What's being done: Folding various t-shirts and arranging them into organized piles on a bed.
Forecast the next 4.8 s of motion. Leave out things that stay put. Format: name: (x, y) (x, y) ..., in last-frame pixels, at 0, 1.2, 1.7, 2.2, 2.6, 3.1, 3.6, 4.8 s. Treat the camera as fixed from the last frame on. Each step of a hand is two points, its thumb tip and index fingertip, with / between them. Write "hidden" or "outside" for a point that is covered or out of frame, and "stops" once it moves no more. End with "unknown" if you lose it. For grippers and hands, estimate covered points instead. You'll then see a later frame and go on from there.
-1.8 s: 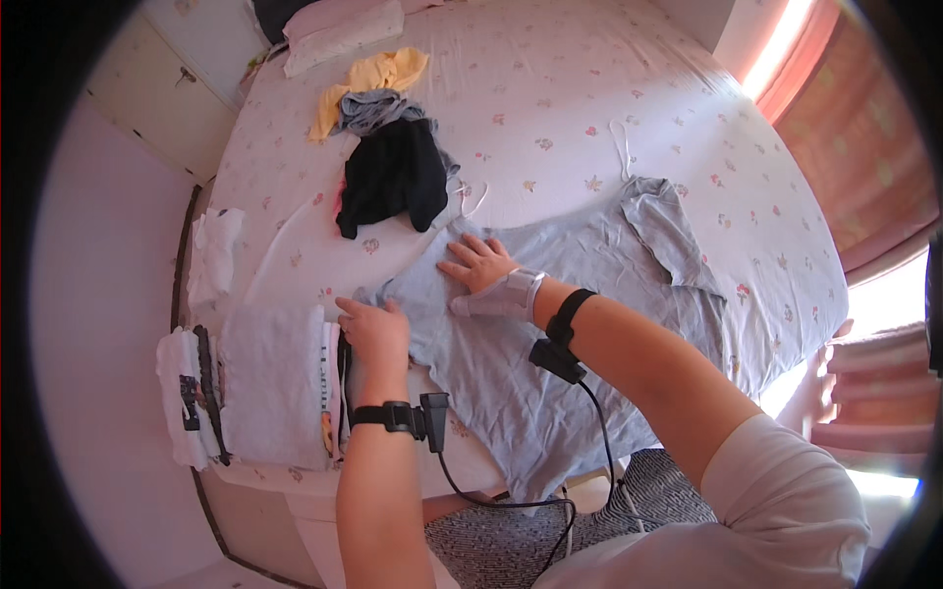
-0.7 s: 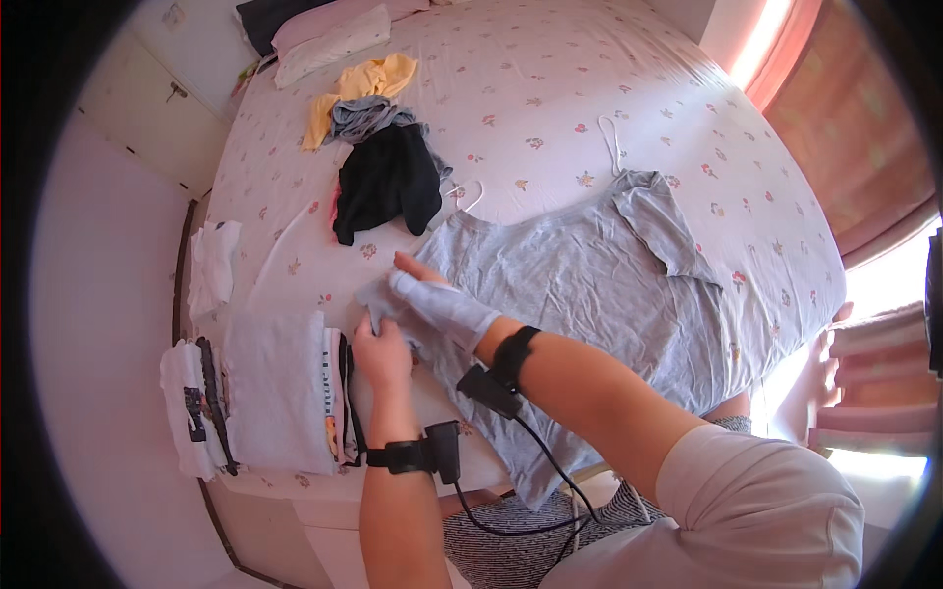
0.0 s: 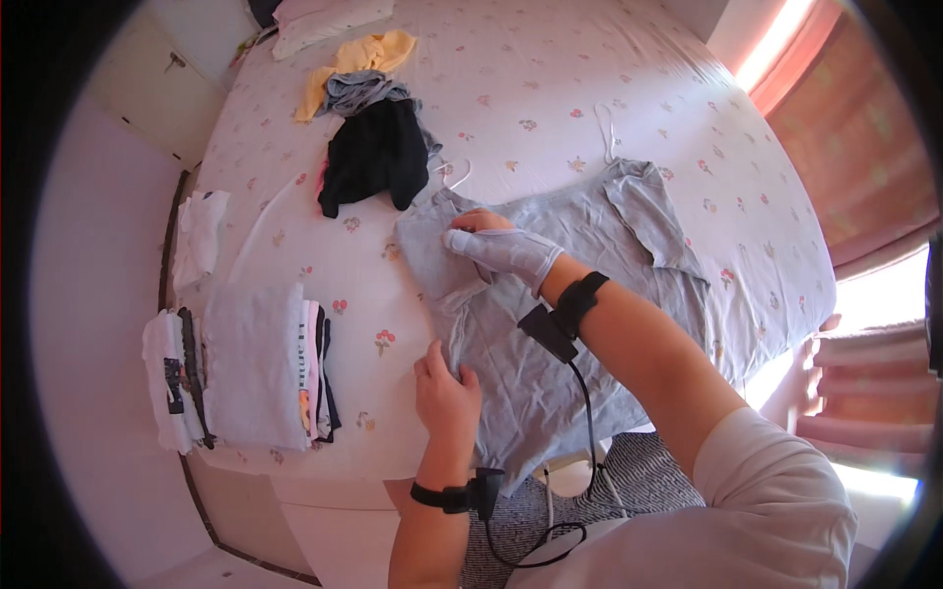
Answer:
light gray printed t-shirt: (560, 331) (573, 271) (583, 321) (555, 305) (556, 298) (556, 298) (569, 326) (561, 320)
left hand: (466, 371)/(439, 344) (521, 494)/(504, 481) (549, 511)/(548, 481) (595, 487)/(596, 480) (586, 486)/(596, 470) (642, 424)/(639, 412) (656, 215)/(629, 204) (565, 209)/(550, 202)
right hand: (449, 242)/(452, 240) (406, 302)/(420, 274) (507, 191)/(490, 203) (523, 207)/(509, 216) (558, 239)/(555, 222) (682, 429)/(686, 405) (663, 454)/(669, 428) (593, 482)/(599, 457)

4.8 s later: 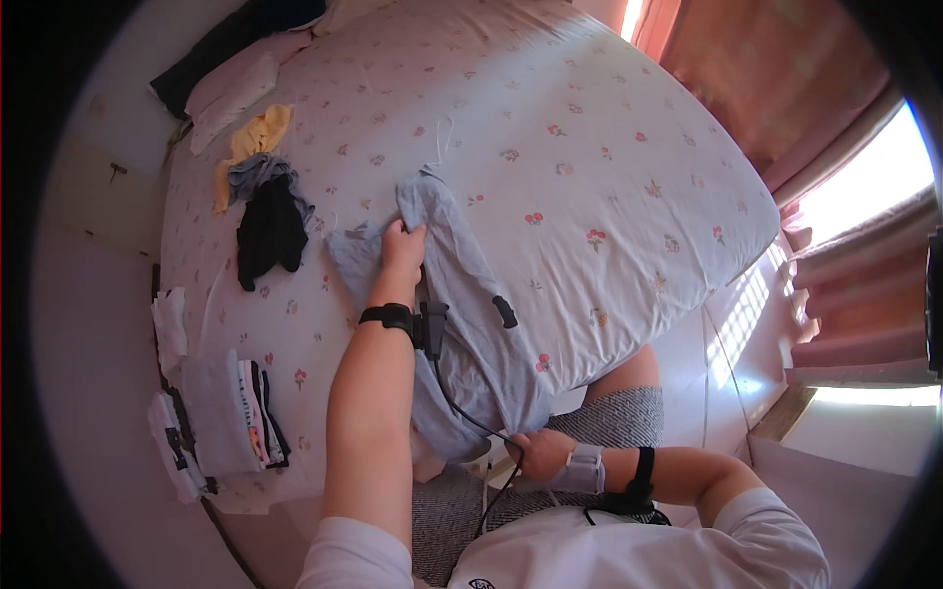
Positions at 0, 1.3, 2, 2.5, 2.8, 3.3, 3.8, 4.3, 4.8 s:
light gray printed t-shirt: (460, 324) (438, 319) (438, 326) (453, 369) (455, 379) (452, 385) (425, 312) (432, 291) (439, 288)
left hand: (424, 225)/(416, 222) (391, 239)/(380, 243) (461, 446)/(447, 440) (471, 469)/(476, 459) (465, 490)/(464, 467) (450, 504)/(457, 492) (354, 328)/(358, 323) (358, 284)/(361, 274) (357, 266)/(355, 252)
right hand: (512, 472)/(514, 447) (483, 469)/(477, 435) (545, 428)/(544, 408) (554, 460)/(547, 444) (565, 487)/(555, 458) (582, 480)/(559, 463) (486, 276)/(478, 271) (447, 216)/(444, 213) (439, 219)/(440, 195)

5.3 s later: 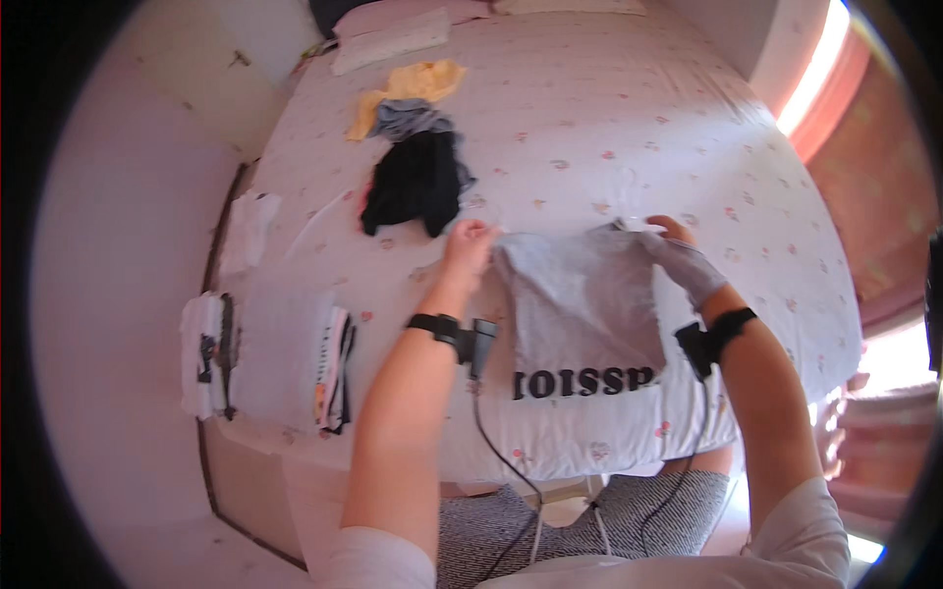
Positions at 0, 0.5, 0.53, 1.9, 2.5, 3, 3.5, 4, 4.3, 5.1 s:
light gray printed t-shirt: (578, 309) (584, 313) (580, 311) (584, 301) (573, 301) (594, 370) (585, 379) (584, 382) (580, 383) (588, 390)
left hand: (491, 229)/(483, 232) (518, 238)/(515, 244) (519, 237)/(517, 242) (523, 292)/(502, 262) (515, 290)/(511, 283) (533, 465)/(530, 443) (521, 452)/(520, 449) (514, 461)/(516, 460) (513, 466)/(505, 451) (512, 490)/(524, 474)
right hand: (640, 236)/(643, 225) (638, 261)/(636, 244) (636, 259)/(633, 242) (653, 339)/(648, 318) (642, 289)/(629, 277) (647, 485)/(635, 455) (650, 478)/(642, 445) (647, 484)/(635, 473) (637, 498)/(635, 467) (648, 479)/(643, 470)

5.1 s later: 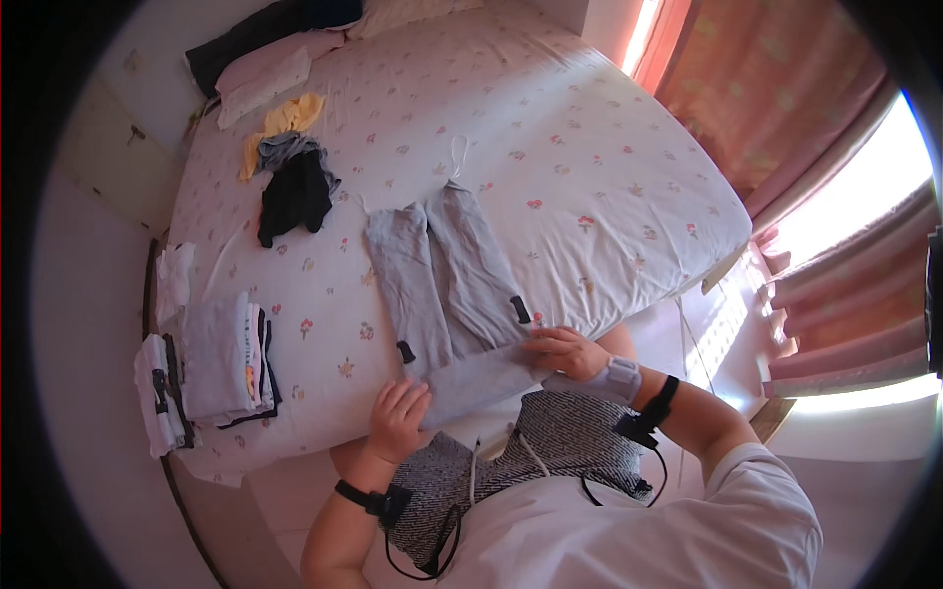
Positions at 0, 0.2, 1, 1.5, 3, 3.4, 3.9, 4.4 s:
light gray printed t-shirt: (449, 302) (462, 327) (443, 264) (447, 261) (416, 251) (437, 286) (440, 291) (442, 298)
left hand: (427, 420)/(429, 399) (433, 447)/(437, 428) (376, 255)/(374, 251) (384, 252)/(373, 273) (374, 339)/(380, 322) (417, 353)/(410, 346) (420, 346)/(412, 330) (393, 329)/(391, 332)
right hand: (551, 376)/(539, 368) (564, 402)/(555, 391) (476, 219)/(477, 202) (485, 227)/(486, 205) (506, 308)/(483, 282) (527, 310)/(523, 289) (572, 288)/(562, 273) (534, 276)/(518, 259)

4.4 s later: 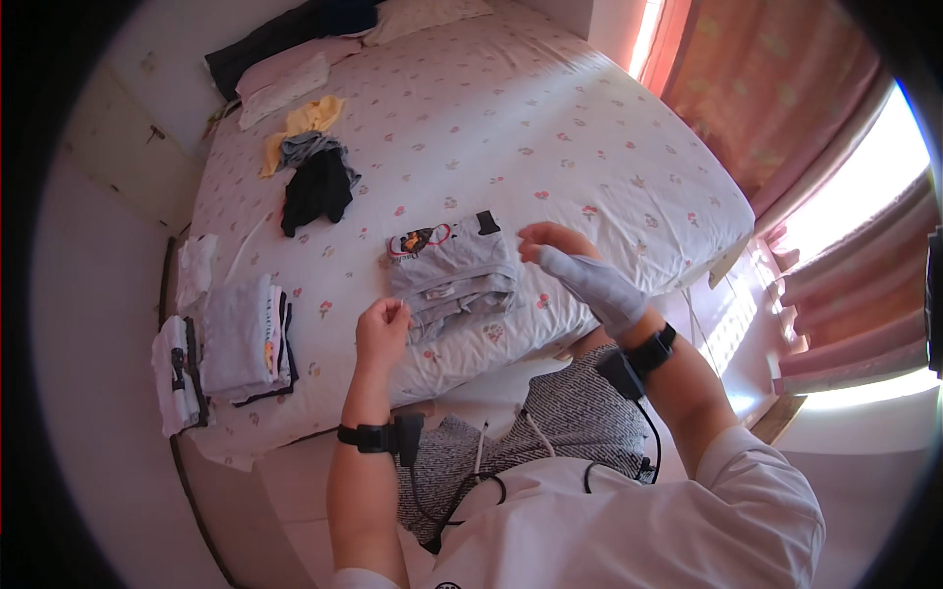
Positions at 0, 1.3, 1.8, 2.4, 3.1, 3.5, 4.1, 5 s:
light gray printed t-shirt: (452, 272) (463, 261) (459, 263) (432, 263) (449, 267) (461, 270) (465, 275) (404, 326)
left hand: (407, 309)/(405, 313) (439, 262)/(439, 254) (439, 255)/(436, 254) (459, 285)/(453, 277) (411, 316)/(397, 299) (409, 328)/(403, 317) (432, 300)/(425, 308) (437, 362)/(414, 370)
right hand: (536, 250)/(522, 239) (487, 313)/(473, 312) (454, 335)/(451, 294) (463, 289)/(456, 259) (515, 333)/(507, 302) (530, 325)/(532, 291) (524, 260)/(512, 268) (436, 280)/(433, 287)

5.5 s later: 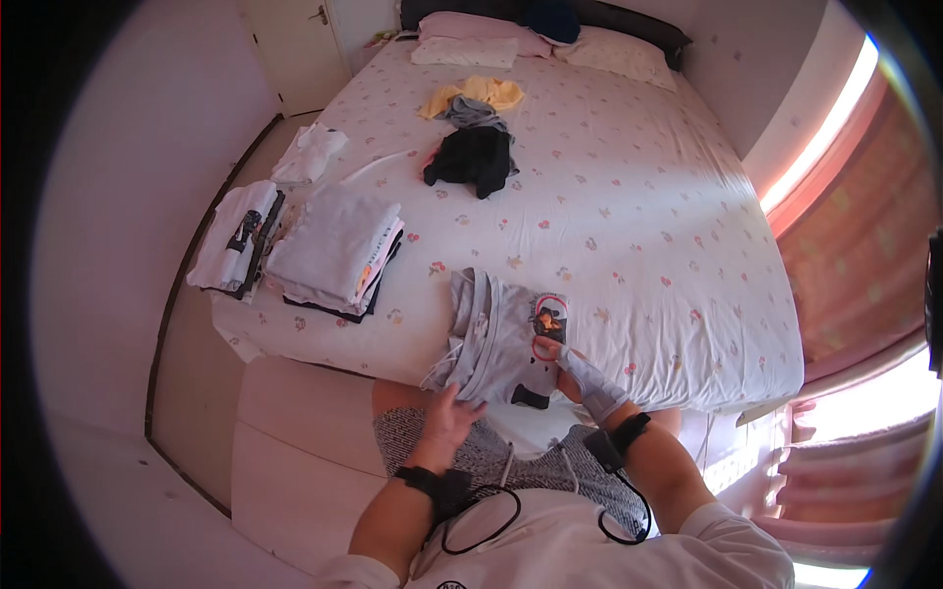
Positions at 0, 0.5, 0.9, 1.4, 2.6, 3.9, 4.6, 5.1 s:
light gray printed t-shirt: (504, 339) (492, 339) (408, 325) (183, 238) (320, 236) (350, 232) stops
black top with pink trim: (471, 158) (471, 158) (471, 158) (471, 158) (471, 158) (515, 199) (577, 316) (617, 203)
left hand: (456, 381)/(462, 372) (466, 363)/(470, 351) (386, 365)/(376, 340) (176, 264)/(184, 244) (300, 269)/(292, 265) (402, 306)/(391, 267) (498, 272)/(497, 267) (468, 105)/(472, 80)
right hand: (560, 347)/(536, 341) (554, 297)/(534, 301) (543, 258)/(489, 247) (245, 144)/(243, 159) (376, 197)/(373, 203) (553, 244)/(549, 250) (691, 344)/(684, 355) (793, 233)/(790, 228)

